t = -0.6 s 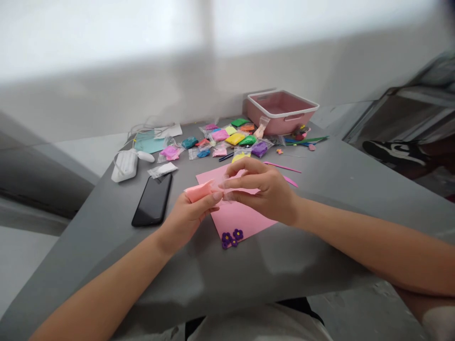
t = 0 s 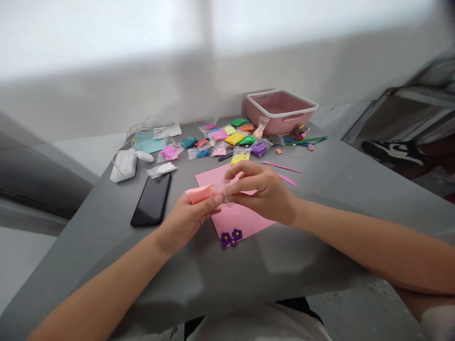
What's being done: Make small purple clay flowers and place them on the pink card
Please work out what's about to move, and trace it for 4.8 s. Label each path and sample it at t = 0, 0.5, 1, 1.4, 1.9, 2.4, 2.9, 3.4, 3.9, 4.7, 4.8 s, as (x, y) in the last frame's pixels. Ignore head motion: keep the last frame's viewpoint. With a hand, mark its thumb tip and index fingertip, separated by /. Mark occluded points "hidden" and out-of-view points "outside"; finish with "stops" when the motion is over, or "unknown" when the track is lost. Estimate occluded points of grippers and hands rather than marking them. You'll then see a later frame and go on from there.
clear bag of salmon-pink clay: (204, 192) (194, 190) (193, 186) (188, 185) (186, 183) (194, 183) (219, 196) (222, 195) (226, 202) (219, 167) (217, 149)
left hand: (223, 197)/(228, 195) (218, 189)/(218, 188) (214, 185)/(211, 191) (210, 181)/(205, 190) (201, 177)/(199, 186) (180, 174)/(207, 188) (211, 187)/(211, 188) (213, 186)/(212, 192) (219, 196)/(219, 195) (203, 183)/(201, 177) (201, 182)/(202, 179)
right hand: (224, 196)/(224, 199) (234, 165)/(233, 169) (229, 169)/(233, 176) (230, 159)/(245, 180) (228, 168)/(232, 182) (220, 187)/(219, 184) (222, 189)/(228, 189) (226, 185)/(226, 188) (227, 192)/(227, 195) (223, 154)/(226, 158) (223, 139)/(225, 144)

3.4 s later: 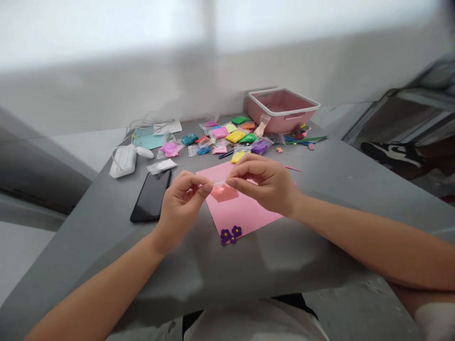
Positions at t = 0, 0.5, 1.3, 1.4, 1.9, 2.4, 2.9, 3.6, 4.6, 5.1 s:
clear bag of salmon-pink clay: (223, 191) (227, 198) (221, 164) (218, 146) (222, 142) (222, 142) (222, 142) (222, 142) hidden hidden
pink card with purple flowers: (237, 201) (237, 201) (237, 201) (237, 201) (237, 201) (237, 201) (237, 201) (237, 201) (219, 175) (198, 142)
purple clay lump: hidden hidden (191, 177) (192, 177) (196, 178) (201, 178) (205, 177) (198, 173) (187, 137) (160, 146)
left hand: (215, 183)/(213, 189) (220, 193)/(220, 191) (204, 179)/(202, 173) (201, 179)/(203, 175) (205, 174)/(208, 183) (211, 178)/(207, 172) (206, 173)/(213, 182) (217, 184)/(205, 178) (203, 170)/(194, 145) (186, 149)/(167, 145)
right hand: (227, 181)/(228, 184) (229, 188)/(228, 191) (225, 150)/(227, 155) (225, 136)/(226, 141) (235, 138)/(232, 136) (222, 194)/(224, 193) (232, 199)/(232, 199) (231, 187)/(233, 190) (246, 146)/(247, 151) (268, 126)/(268, 139)

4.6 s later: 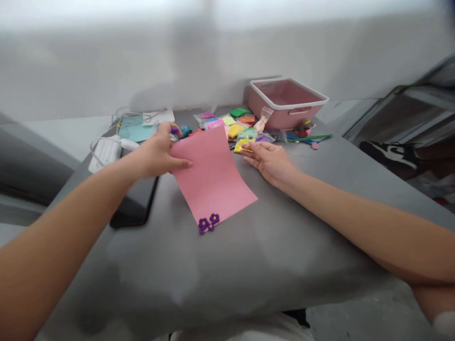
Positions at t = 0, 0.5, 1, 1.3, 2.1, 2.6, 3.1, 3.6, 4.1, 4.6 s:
pink card with purple flowers: (212, 175) (188, 138) (201, 155) stops
purple clay lump: (175, 131) (143, 141) (162, 155) (175, 165) (192, 182) (205, 197) (223, 219) (219, 197) (216, 202) (214, 201)
left hand: (193, 170)/(184, 141) (175, 145)/(152, 139) unknown
right hand: (242, 144)/(244, 149) (269, 122)/(268, 138) (227, 201)/(227, 201) (220, 220)/(228, 220) (230, 226)/(220, 220) (232, 201)/(248, 204) (228, 226)/(220, 217) (240, 188)/(233, 189) (236, 218)/(219, 209) (230, 213)/(224, 206)

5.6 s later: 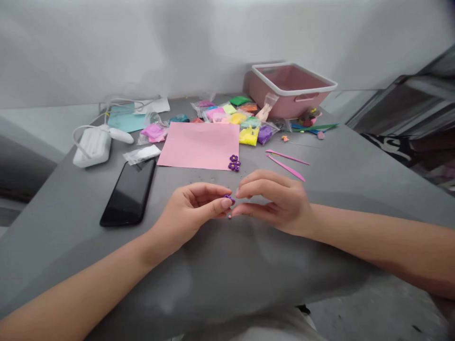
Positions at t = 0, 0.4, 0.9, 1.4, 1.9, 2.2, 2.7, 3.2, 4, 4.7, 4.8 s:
purple clay lump: (229, 200) (227, 200) (223, 197) (219, 196) (222, 198) (228, 203) (220, 186) (213, 188) (208, 187) (197, 182) (191, 179)
left hand: (235, 202)/(232, 198) (236, 203)/(227, 186) (232, 199)/(225, 185) (230, 198)/(223, 190) (233, 202)/(226, 194) (236, 206)/(230, 196) (223, 189)/(221, 183) (216, 179)/(220, 183) (218, 183)/(214, 175) (215, 179)/(213, 180) (207, 173)/(207, 186)
right hand: (235, 212)/(236, 202) (238, 207)/(230, 203) (242, 201)/(236, 202) (238, 202)/(239, 199) (241, 206)/(233, 205) (240, 206)/(238, 205) (240, 198)/(242, 196) (238, 221)/(239, 217) (241, 226)/(238, 224) (240, 219)/(235, 219) (240, 219)/(236, 218)

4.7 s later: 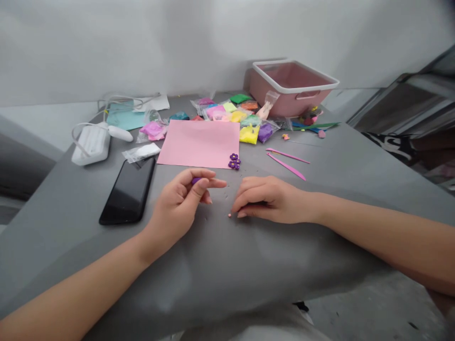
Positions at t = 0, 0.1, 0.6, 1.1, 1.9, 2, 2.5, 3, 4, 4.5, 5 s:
purple clay lump: (196, 180) (190, 177) (205, 189) (206, 190) (206, 191) (204, 188) hidden hidden hidden (234, 207) (230, 196)
left hand: (214, 177)/(212, 178) (206, 172)/(207, 185) (212, 208)/(213, 198) (209, 210)/(213, 200) (213, 206)/(216, 200) (212, 193)/(217, 199) (239, 207)/(236, 189) (241, 208)/(233, 193) (238, 209)/(227, 187) (241, 214)/(231, 192) (232, 195)/(231, 192)
right hand: (240, 218)/(235, 218) (240, 218)/(236, 217) (237, 218)/(234, 215) (232, 217)/(225, 216) (235, 213)/(226, 209) (235, 205)/(226, 201) (238, 211)/(232, 203) (241, 210)/(236, 210) (239, 211)/(230, 208) (241, 215)/(238, 215) (248, 189)/(244, 190)

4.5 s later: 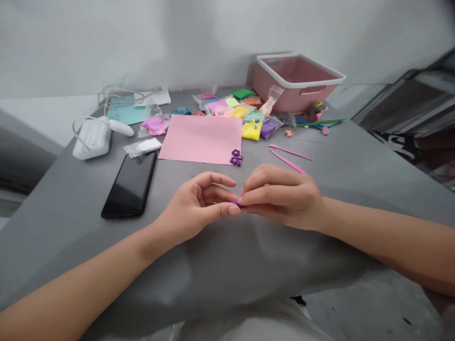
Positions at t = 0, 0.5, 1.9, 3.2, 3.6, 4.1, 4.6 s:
purple clay lump: (236, 203) (232, 191) hidden (217, 192) (215, 191) stops
left hand: (243, 209)/(233, 187) (235, 190)/(234, 188) (208, 159)/(207, 185) (230, 209)/(222, 201) (229, 208)/(221, 200) (226, 201)/(218, 197) (226, 201)/(219, 198)
right hand: (244, 210)/(241, 210) (251, 185)/(247, 185) (246, 213)/(246, 207) (244, 216)/(242, 213) (243, 214)/(241, 211) (241, 208)/(237, 211) (239, 211)/(236, 212)

